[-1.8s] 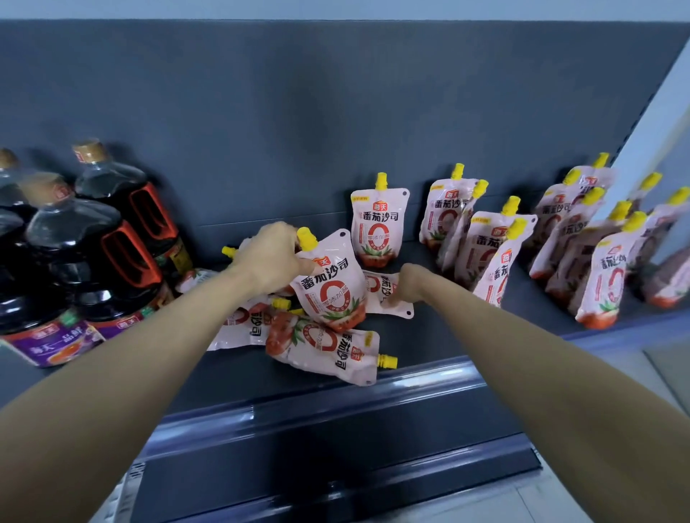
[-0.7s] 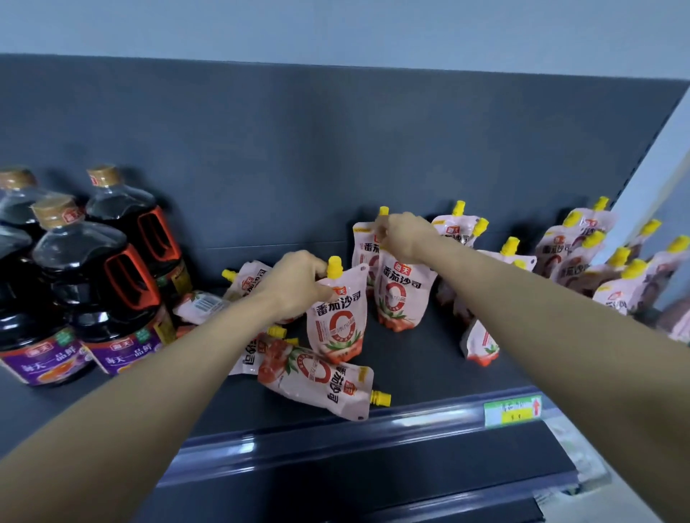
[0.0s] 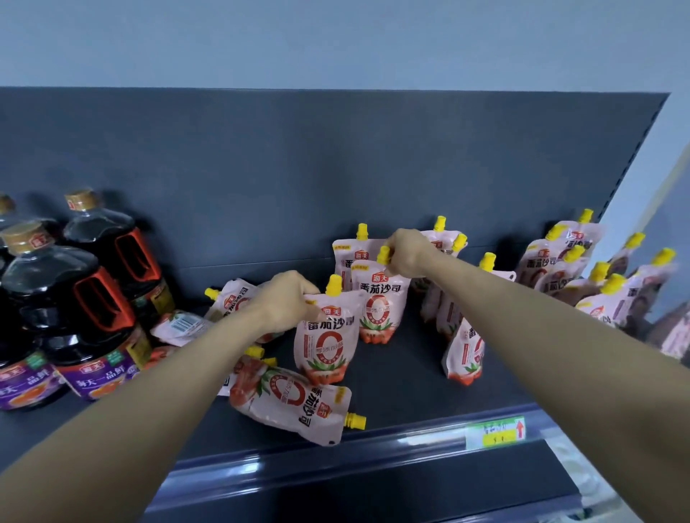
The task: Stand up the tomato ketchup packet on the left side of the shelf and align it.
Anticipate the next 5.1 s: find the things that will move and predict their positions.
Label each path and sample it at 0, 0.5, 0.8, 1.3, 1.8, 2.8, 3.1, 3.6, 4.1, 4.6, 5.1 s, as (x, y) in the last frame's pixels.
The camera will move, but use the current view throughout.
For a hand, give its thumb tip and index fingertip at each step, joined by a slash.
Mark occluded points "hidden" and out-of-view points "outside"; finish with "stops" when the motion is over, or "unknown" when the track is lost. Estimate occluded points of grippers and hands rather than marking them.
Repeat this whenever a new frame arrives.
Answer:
pink ketchup pouch with yellow cap: (327, 336) (386, 336) (361, 344) stops
pink ketchup pouch with yellow cap: (378, 302) (348, 304) stops
pink ketchup pouch with yellow cap: (293, 401) (293, 401) (293, 401) (293, 401) (303, 402) (103, 399) (109, 395) (134, 392) (232, 375) (282, 371) (251, 369)
pink ketchup pouch with yellow cap: (183, 328) (183, 328) (183, 328) (183, 328) (183, 328) (183, 328) (197, 335) (199, 309) (324, 373) (388, 365) (389, 362)
left hand: (325, 317)/(318, 321) (374, 317)/(374, 316) (346, 297)/(348, 271) (296, 393)/(306, 360) (305, 420)/(314, 377) (99, 388)/(90, 386) (108, 385)/(98, 385) (135, 377)/(130, 364) (229, 364)/(230, 347) (280, 358)/(281, 342) (243, 353)/(240, 341)
right hand: (390, 265)/(393, 264) (407, 230)/(396, 231) (383, 226)/(378, 222) (323, 274)/(323, 264) (330, 310)/(328, 285) (242, 367)/(231, 336) (240, 363)/(233, 334) (204, 273)/(218, 278) (326, 318)/(332, 320) (382, 320)/(395, 309) (302, 293)/(307, 288)

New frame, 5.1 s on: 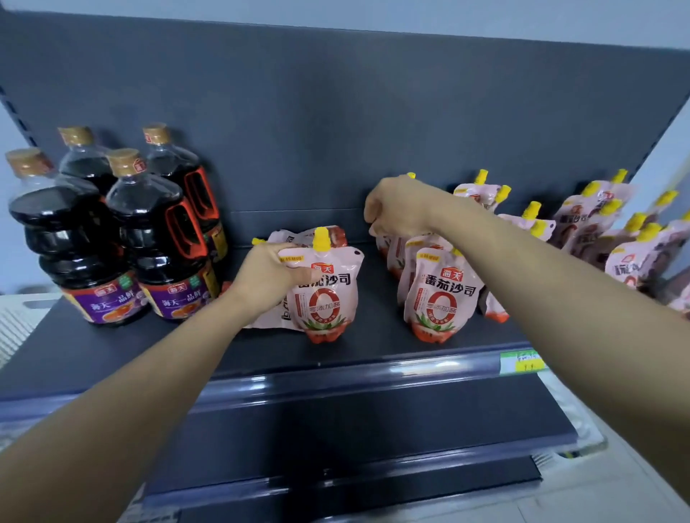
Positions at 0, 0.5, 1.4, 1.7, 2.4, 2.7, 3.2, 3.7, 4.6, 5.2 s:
pink ketchup pouch with yellow cap: (323, 293) (212, 322) (261, 313) (271, 310) (297, 307) stops
pink ketchup pouch with yellow cap: (270, 316) (277, 309) (299, 266) (313, 276) (323, 265) stops
pink ketchup pouch with yellow cap: (286, 238) (286, 238) (286, 238) (286, 238) (286, 238) (286, 238) (286, 238) (296, 254) (299, 264) (308, 249)
pink ketchup pouch with yellow cap: (329, 235) (329, 235) (329, 235) (329, 235) (329, 235) (329, 235) (329, 235) (329, 235) (329, 252) (340, 238)
left hand: (319, 277)/(319, 266) (205, 307)/(202, 299) (256, 295)/(253, 285) (266, 292)/(261, 286) (270, 252)/(277, 247) (265, 221)/(256, 211) (274, 246)/(260, 248) (277, 253)/(265, 256) (280, 265)/(272, 263) (290, 233)/(275, 228)
right hand: (373, 226)/(373, 224) (310, 306)/(321, 295) (313, 229)/(308, 227) (318, 246)/(316, 239) (326, 204)/(313, 205) (308, 203)/(307, 187) (310, 229)/(297, 211) (314, 241)/(293, 219) (291, 253)/(286, 245) (304, 224)/(313, 219)

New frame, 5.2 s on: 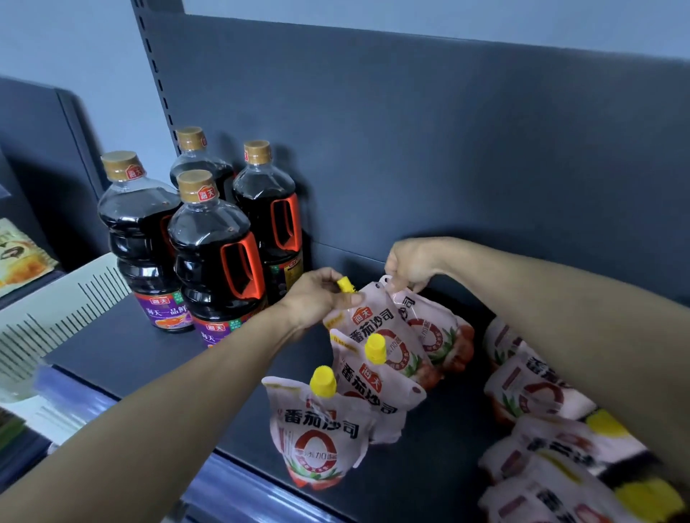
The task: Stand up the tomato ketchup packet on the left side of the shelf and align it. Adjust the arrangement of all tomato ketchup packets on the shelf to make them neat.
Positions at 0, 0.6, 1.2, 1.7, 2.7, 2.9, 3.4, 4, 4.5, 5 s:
pink ketchup pouch with yellow cap: (379, 329) (398, 317) (405, 325) (405, 325) (405, 325) (405, 325) hidden hidden hidden hidden
pink ketchup pouch with yellow cap: (429, 326) (431, 278) (428, 284) (428, 284) (428, 284) (428, 284) hidden hidden hidden hidden
left hand: (364, 301)/(347, 290) (410, 297)/(404, 278) (403, 260)/(418, 248) (571, 256)/(622, 218) unknown
right hand: (389, 291)/(401, 291) (456, 271)/(448, 264) (469, 234)/(471, 221) (660, 268)/outside unknown

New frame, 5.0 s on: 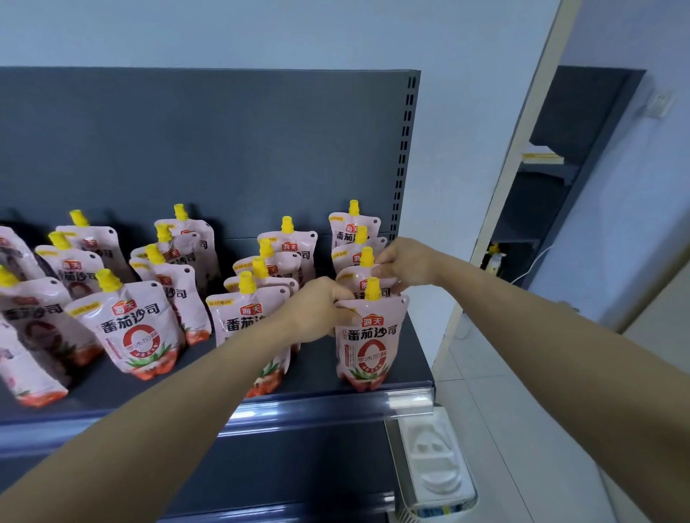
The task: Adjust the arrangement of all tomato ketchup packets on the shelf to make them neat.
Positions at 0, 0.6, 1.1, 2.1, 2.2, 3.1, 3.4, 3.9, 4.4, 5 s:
pink ketchup pouch with yellow cap: (248, 318) (248, 318) (248, 318) (248, 318) (248, 318) (248, 318) (248, 318) (248, 318) (248, 318) (255, 340)
left hand: (358, 315)/(356, 318) (368, 305)/(369, 309) (354, 281)/(353, 276) (351, 274)/(343, 275) (353, 273)/(350, 273) (345, 254)/(341, 257) (348, 253)/(342, 256) (349, 244)/(346, 245) (286, 238)/(287, 233) (237, 323)/(235, 319)
right hand: (373, 272)/(379, 281) (377, 261)/(374, 265) (377, 235)/(373, 221) (363, 240)/(367, 244) (364, 240)/(368, 245) (374, 225)/(380, 229) (376, 218)/(381, 222) (381, 203)/(386, 203) (309, 229)/(306, 231) (273, 278)/(280, 280)

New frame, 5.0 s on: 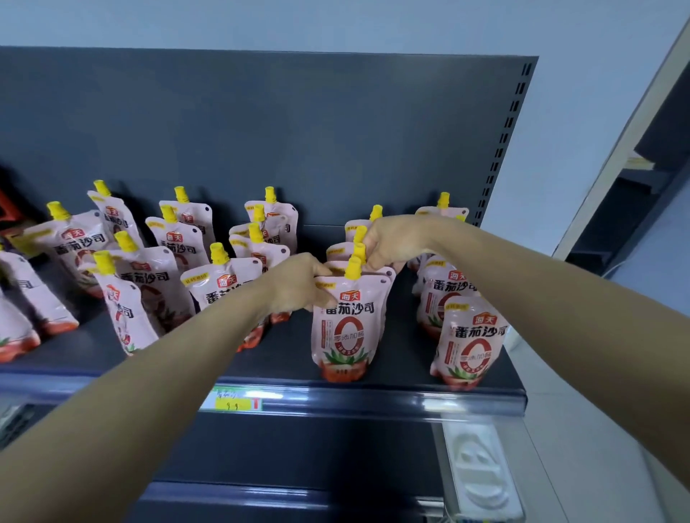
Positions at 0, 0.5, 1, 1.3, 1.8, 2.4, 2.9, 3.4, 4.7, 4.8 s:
pink ketchup pouch with yellow cap: (345, 252) (345, 252) (345, 252) (345, 252) (345, 252) (365, 253) (361, 255) (363, 247) (353, 242) (353, 242)
pink ketchup pouch with yellow cap: (360, 230) (360, 230) (360, 230) (360, 230) (360, 230) (375, 233) (362, 221) stops
left hand: (334, 308)/(333, 304) (343, 287)/(351, 288) (341, 301)/(353, 296) (345, 293)/(341, 304) (335, 263)/(341, 268) (348, 256)/(349, 253) (348, 255)/(343, 252) (351, 241)/(336, 240) (351, 252)/(349, 257) (346, 281)/(350, 277)
right hand: (369, 267)/(374, 271) (371, 261)/(373, 265) (366, 259)/(363, 262) (367, 262)/(371, 265) (386, 238)/(371, 244) (373, 224)/(370, 216) (362, 208)/(360, 203) (372, 183)/(371, 182) (374, 261)/(370, 262) (365, 268)/(371, 266)

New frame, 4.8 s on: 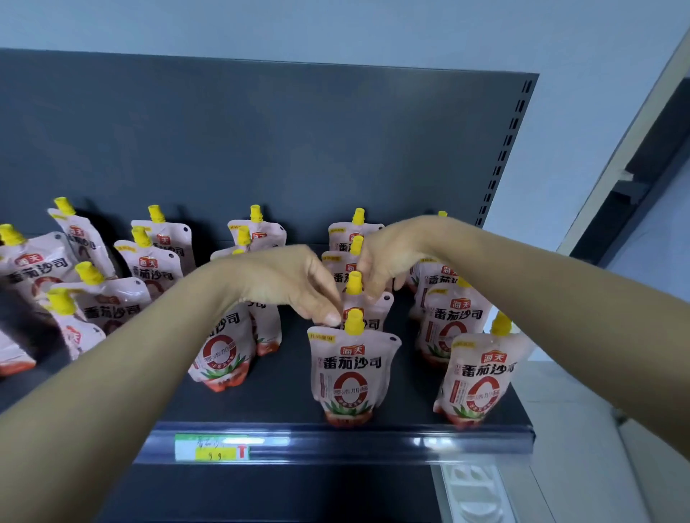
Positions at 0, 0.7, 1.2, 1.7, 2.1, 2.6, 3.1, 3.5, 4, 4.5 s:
pink ketchup pouch with yellow cap: (221, 345) (221, 345) (221, 345) (221, 345) (221, 345) (221, 345) (221, 345) (221, 345) (221, 345) (207, 342)
pink ketchup pouch with yellow cap: (263, 321) (263, 321) (263, 321) (263, 321) (263, 321) (263, 321) (263, 321) (263, 321) (263, 321) (248, 289)
left hand: (345, 323)/(348, 317) (346, 352)/(351, 343) (353, 348)/(353, 347) (350, 351)/(356, 343) (224, 264)/(225, 257) (213, 244)/(221, 229) (234, 254)/(223, 257) (241, 252)/(240, 256) (215, 235)/(217, 238) (203, 320)/(175, 315)
right hand: (363, 300)/(368, 297) (364, 293)/(385, 295) (369, 297)/(374, 299) (380, 288)/(374, 284) (315, 241)/(313, 241) (280, 225)/(281, 209) (278, 226)/(288, 230) (278, 224)/(289, 228) (256, 256)/(257, 254) (252, 282)/(255, 274)

